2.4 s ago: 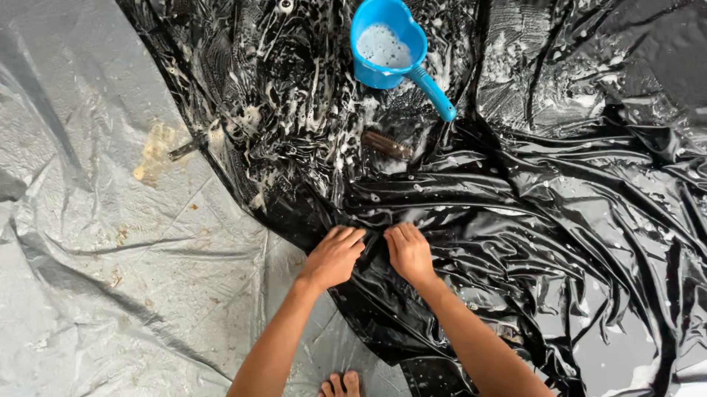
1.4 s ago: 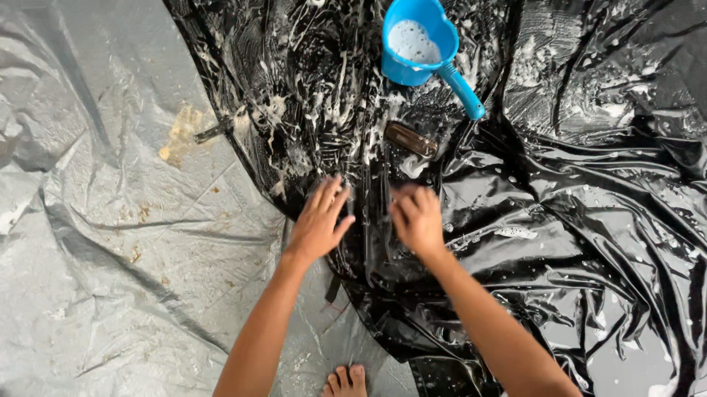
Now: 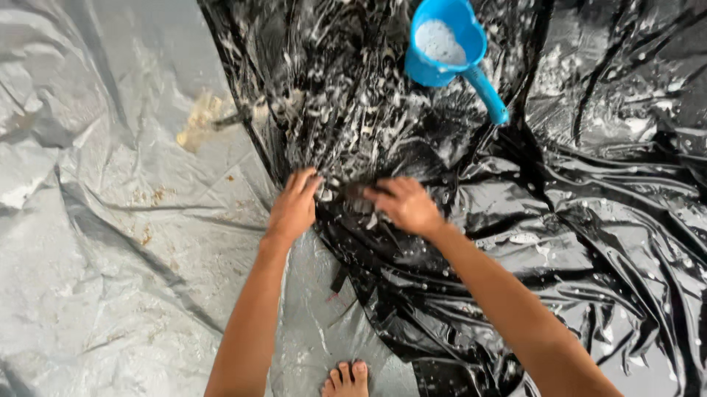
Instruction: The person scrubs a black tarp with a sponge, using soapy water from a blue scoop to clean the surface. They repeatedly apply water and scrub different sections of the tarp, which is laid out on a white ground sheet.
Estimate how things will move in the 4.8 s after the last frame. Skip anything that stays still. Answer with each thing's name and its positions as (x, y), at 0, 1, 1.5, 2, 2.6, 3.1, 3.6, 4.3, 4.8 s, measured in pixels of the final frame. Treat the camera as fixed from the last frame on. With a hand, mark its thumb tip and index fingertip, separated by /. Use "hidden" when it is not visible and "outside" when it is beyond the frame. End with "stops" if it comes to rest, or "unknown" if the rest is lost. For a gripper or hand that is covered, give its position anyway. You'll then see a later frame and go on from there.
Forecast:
brown scrub brush: (362, 193) (321, 222) (390, 190) (412, 182) (398, 187) (402, 192) (387, 211) (406, 202) (373, 209)
left hand: (311, 195)/(321, 180) (286, 185)/(299, 168) (327, 207)/(333, 189) (363, 193)/(341, 162) (377, 220)/(376, 217) (375, 201)/(384, 201) (373, 187)/(387, 195) (361, 196)/(375, 190) (380, 266)/(363, 234)
right hand: (374, 204)/(374, 198) (335, 230)/(325, 225) (393, 211)/(389, 195) (417, 199)/(413, 183) (408, 199)/(401, 187) (407, 208)/(409, 189) (396, 225)/(390, 208) (411, 214)/(409, 197) (388, 216)/(377, 212)

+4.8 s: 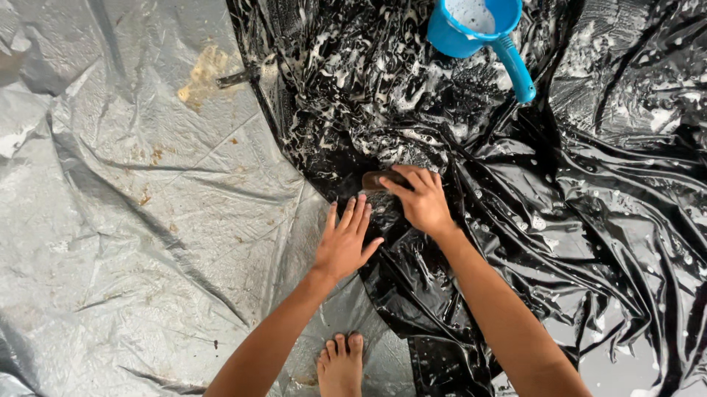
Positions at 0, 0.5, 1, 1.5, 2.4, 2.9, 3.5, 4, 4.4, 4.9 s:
brown scrub brush: (382, 181) (395, 165) (411, 155) (428, 167) (437, 152) (418, 177) (434, 153) (412, 165) (430, 157) (408, 180)
left hand: (383, 240)/(369, 207) (389, 239)/(369, 205) (376, 227)/(368, 209) (372, 200)/(366, 201) (394, 192)/(397, 187) (401, 216)/(394, 192) (403, 223)/(395, 190) (403, 224)/(395, 193) (406, 227)/(393, 199) (408, 226)/(393, 200)
right hand: (397, 189)/(386, 185) (408, 176)/(393, 167) (415, 169)/(412, 154) (377, 207)/(379, 188) (432, 168)/(449, 150) (405, 188)/(399, 171) (430, 161)/(427, 149) (413, 180)/(411, 173) (426, 172)/(421, 161) (414, 185)/(398, 184)

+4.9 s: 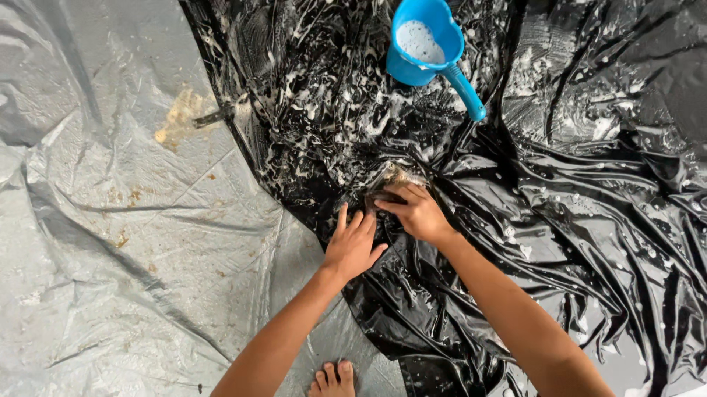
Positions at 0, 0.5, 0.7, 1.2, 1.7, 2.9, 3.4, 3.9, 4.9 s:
brown scrub brush: (384, 201) (403, 181) (404, 180) (385, 190) (385, 199) (401, 150) (409, 153) (342, 180) (327, 162)
left hand: (388, 245)/(372, 221) (386, 247)/(371, 222) (385, 247)/(370, 221) (386, 248)/(371, 222) (385, 249)/(371, 222) (366, 217)/(372, 204) (337, 177)/(331, 168) (301, 181)/(305, 164) (302, 200)/(303, 179)
right hand: (390, 205)/(375, 205) (407, 183)/(397, 185) (410, 183)/(397, 186) (396, 194)/(380, 193) (396, 203)/(380, 202) (400, 164)/(400, 145) (410, 166)/(408, 148) (332, 195)/(338, 189) (308, 280)/(309, 281)

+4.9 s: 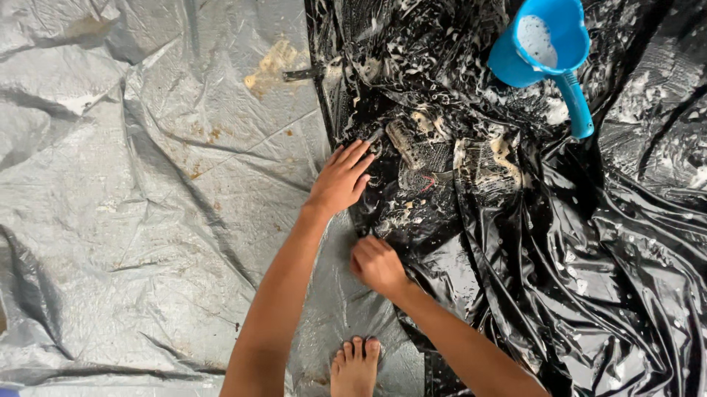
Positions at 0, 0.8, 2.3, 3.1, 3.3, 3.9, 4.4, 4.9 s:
brown scrub brush: (404, 144) (402, 120) (392, 150) (440, 183) (412, 175) (427, 83) (485, 190) (444, 210)
left hand: (369, 176)/(375, 155) (350, 157)/(349, 140) (350, 145)/(346, 129) (372, 174)/(383, 153) (377, 168)/(386, 150) (372, 162)/(373, 144) (460, 174)/(479, 166) (395, 274)/(390, 272)
right hand: (354, 254)/(355, 255) (394, 138)/(405, 110) (387, 162)/(385, 150) (439, 202)/(442, 199) (406, 186)/(406, 178) (422, 91)/(424, 76) (475, 203)/(484, 189) (437, 224)/(444, 221)

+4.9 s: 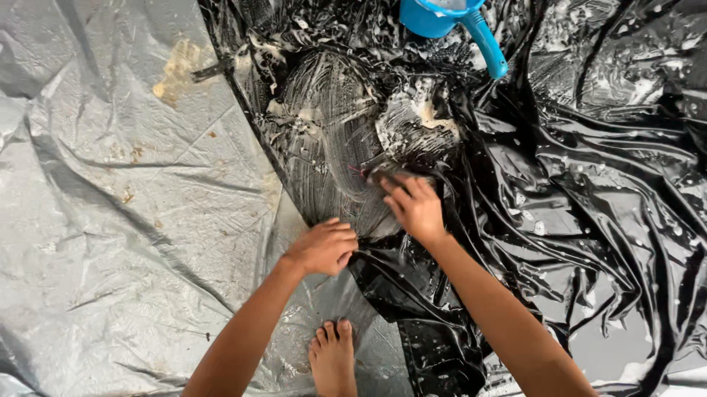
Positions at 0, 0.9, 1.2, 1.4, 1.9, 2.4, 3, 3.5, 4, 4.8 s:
brown scrub brush: (387, 180) (341, 253) (326, 224) (337, 223) (437, 183) (396, 189) (463, 86) (432, 146) (428, 173) (416, 182)
black tarp: (486, 147) (476, 157) (478, 168) (480, 168) (489, 153) (485, 149) (504, 145) (522, 139) stops
left hand: (352, 255)/(347, 254) (333, 275)/(342, 267) (308, 252)/(308, 245) (303, 231)/(306, 225) (383, 191)/(404, 170) (350, 250)/(362, 247) (322, 255)/(316, 253) (405, 184)/(411, 140) (388, 165)/(394, 118) (387, 159)/(406, 121)
right hand: (381, 196)/(387, 191) (345, 262)/(333, 259) (329, 237)/(318, 231) (341, 233)/(331, 228) (434, 200)/(436, 181) (422, 197)/(394, 187) (455, 106)/(467, 80) (433, 162)/(429, 142) (436, 184)/(428, 172) (420, 194)/(415, 179)

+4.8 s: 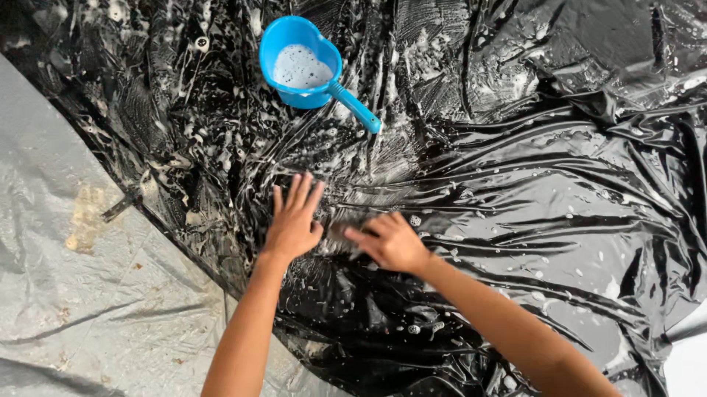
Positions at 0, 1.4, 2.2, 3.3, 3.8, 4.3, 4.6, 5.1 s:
brown scrub brush: (351, 236) (365, 218) (382, 229) (351, 215) (395, 231) (413, 228) (433, 207) (459, 159)
blue plastic scoop: (300, 64) (344, 130) (362, 158) stops
black tarp: (403, 182) (403, 182) (403, 182) (418, 182) (423, 200) (423, 200) (412, 217) (429, 213)
left hand: (318, 223)/(322, 183) (351, 229)/(353, 201) (372, 240)/(373, 217) (392, 355)/(390, 348) (376, 279)/(373, 255) (411, 298)/(418, 267) (414, 297)/(412, 293) (418, 252)/(422, 220)
right hand: (359, 246)/(348, 234) (386, 180)/(400, 182) (390, 242)/(391, 220) (368, 238)/(360, 215) (409, 243)/(399, 229) (425, 240)/(415, 226) (440, 212)/(434, 197) (458, 178)/(459, 158)

